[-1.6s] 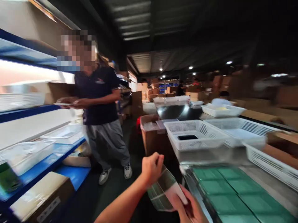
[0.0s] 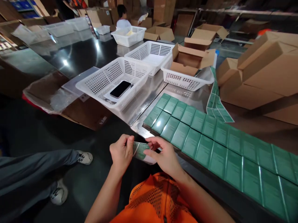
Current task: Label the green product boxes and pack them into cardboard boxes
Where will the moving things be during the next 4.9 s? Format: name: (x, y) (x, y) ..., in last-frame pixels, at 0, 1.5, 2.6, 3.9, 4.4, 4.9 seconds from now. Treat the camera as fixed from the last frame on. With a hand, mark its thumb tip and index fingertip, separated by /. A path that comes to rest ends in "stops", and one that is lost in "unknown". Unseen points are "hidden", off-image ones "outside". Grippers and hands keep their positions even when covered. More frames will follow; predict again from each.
sheet of green labels: (143, 152) (139, 150) (150, 146) (181, 125) (190, 150) (151, 136)
green label sticker: (142, 151) (161, 123) (161, 124) hidden hidden hidden
left hand: (130, 135)/(131, 142) (157, 125)/(152, 131) (158, 124)/(152, 129) (177, 86)/(170, 94) (190, 131)/(183, 126) (154, 130)/(151, 126)
right hand: (145, 150)/(146, 140) (166, 116)/(167, 118) (164, 117)/(166, 120) (185, 129)/(194, 119) (193, 134)/(209, 119) (159, 128)/(158, 130)

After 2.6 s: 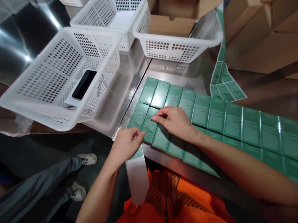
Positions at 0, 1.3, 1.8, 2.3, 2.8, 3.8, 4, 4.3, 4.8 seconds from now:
sheet of green labels: (137, 173) (176, 157) outside (122, 194) (115, 183) (134, 206) (139, 204) (149, 186) (154, 184)
green label sticker: hidden hidden hidden hidden (101, 171) (173, 148) (169, 144) (166, 136) (165, 134)
left hand: (145, 132)/(137, 143) (143, 92)/(140, 102) (198, 209)/(179, 182) (125, 183)/(120, 171) (114, 160)/(112, 145) (140, 161)/(138, 170) (160, 155)/(155, 157) (161, 145)/(155, 154) (159, 141)/(155, 152)
right hand: (152, 117)/(156, 120) (183, 156)/(196, 129) (204, 202)/(254, 188) (134, 177)/(131, 187) (118, 154)/(114, 155) (184, 136)/(183, 136) (174, 133)/(173, 133) (166, 126)/(170, 128) (165, 124)/(168, 127)

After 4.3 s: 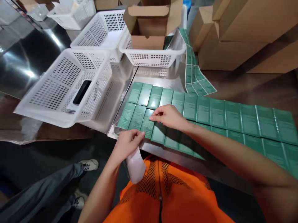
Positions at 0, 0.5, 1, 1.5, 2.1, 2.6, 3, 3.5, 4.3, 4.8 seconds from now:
sheet of green labels: (135, 165) (139, 163) (139, 163) (138, 160) (113, 141) (119, 151) (123, 152) (113, 170) (145, 173) (144, 173)
green label sticker: hidden hidden hidden hidden hidden (133, 152) (138, 153) (168, 138) (161, 130) (160, 130)
left hand: (144, 133)/(141, 141) (144, 131)/(141, 140) (144, 130)/(140, 139) (135, 129)/(129, 142) (59, 135)/(78, 123) (104, 150)/(99, 142) (110, 144)/(106, 144) (112, 132)/(113, 140) (154, 136)/(150, 145) (155, 136)/(150, 143)
right hand: (148, 118)/(152, 119) (149, 117)/(152, 119) (149, 117)/(153, 119) (150, 115)/(152, 109) (129, 150)/(134, 125) (134, 148)/(131, 145) (145, 144)/(145, 147) (178, 135)/(180, 137) (163, 122)/(165, 125) (162, 122)/(166, 124)

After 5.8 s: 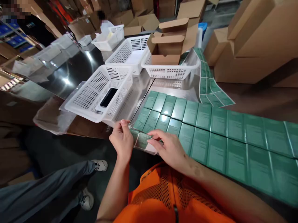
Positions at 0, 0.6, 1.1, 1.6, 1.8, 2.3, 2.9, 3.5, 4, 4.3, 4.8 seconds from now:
sheet of green labels: (142, 141) (131, 137) (139, 125) (142, 125) (142, 126) (143, 125) (141, 132) (138, 142) (140, 139) (147, 137) (144, 141)
green label sticker: (143, 140) (153, 108) (150, 101) (151, 103) (151, 103) (151, 103) (150, 103) (151, 101) stops
left hand: (123, 120)/(129, 122) (128, 102)/(135, 108) (147, 100)/(143, 106) (148, 102)/(145, 107) (148, 103)/(144, 107) (148, 103)/(144, 106) (145, 107)/(140, 111) (144, 114)/(141, 110) (136, 107)/(137, 105) (125, 101)/(133, 102) (137, 123)/(135, 125)
right hand: (150, 139)/(147, 136) (157, 106)/(158, 108) (152, 92)/(156, 95) (153, 95)/(156, 97) (153, 95)/(156, 97) (153, 96)/(156, 97) (152, 93)/(157, 88) (145, 114)/(143, 104) (149, 108)/(148, 97) (153, 133)/(153, 121) (146, 127)/(143, 126)

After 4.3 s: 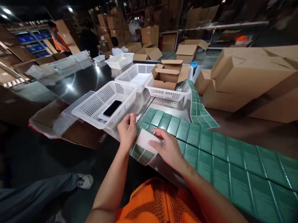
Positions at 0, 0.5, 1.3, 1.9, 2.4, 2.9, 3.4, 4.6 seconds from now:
sheet of green labels: (145, 146) (142, 149) (122, 148) (140, 139) (144, 140) (145, 139) (143, 140) (136, 131)
green label sticker: hidden (139, 137) (152, 136) (157, 117) stops
left hand: (131, 113)/(136, 115) (138, 132)/(135, 134) (128, 118)/(128, 125) (154, 118)/(150, 124) (155, 121)/(151, 126) (156, 121)/(151, 125) (154, 122)/(148, 124) (127, 139)/(123, 126)
right hand: (150, 142)/(151, 132) (145, 136)/(143, 135) (160, 137)/(160, 140) (159, 111)/(162, 114) (159, 114)/(162, 116) (159, 114)/(162, 116) (159, 115)/(164, 109) (152, 143)/(147, 134)

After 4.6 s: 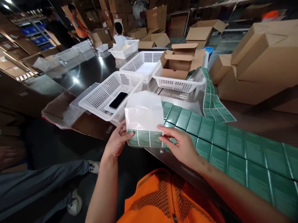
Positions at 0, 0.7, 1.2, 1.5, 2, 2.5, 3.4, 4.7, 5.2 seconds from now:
sheet of green labels: (144, 124) (149, 152) (141, 149) (145, 147) (158, 136) (159, 136) (159, 139) (164, 148) (171, 149)
green label sticker: (156, 139) (164, 152) (177, 181) (185, 118) (173, 113) (173, 116) (173, 116) (173, 114) (173, 114)
left hand: (135, 132)/(130, 119) (140, 138)/(134, 140) (140, 129)/(136, 129) (153, 119)/(153, 126) (172, 114)/(166, 119) (173, 118)/(166, 122) (169, 117)/(163, 122) (182, 122)/(177, 126) (182, 123)/(178, 128)
right hand: (162, 137)/(157, 127) (171, 149)/(170, 145) (193, 179)/(186, 182) (194, 112)/(196, 115) (178, 106)/(180, 107) (176, 110)/(178, 112) (175, 112)/(180, 106) (195, 111)/(193, 113) (186, 113)/(188, 116)

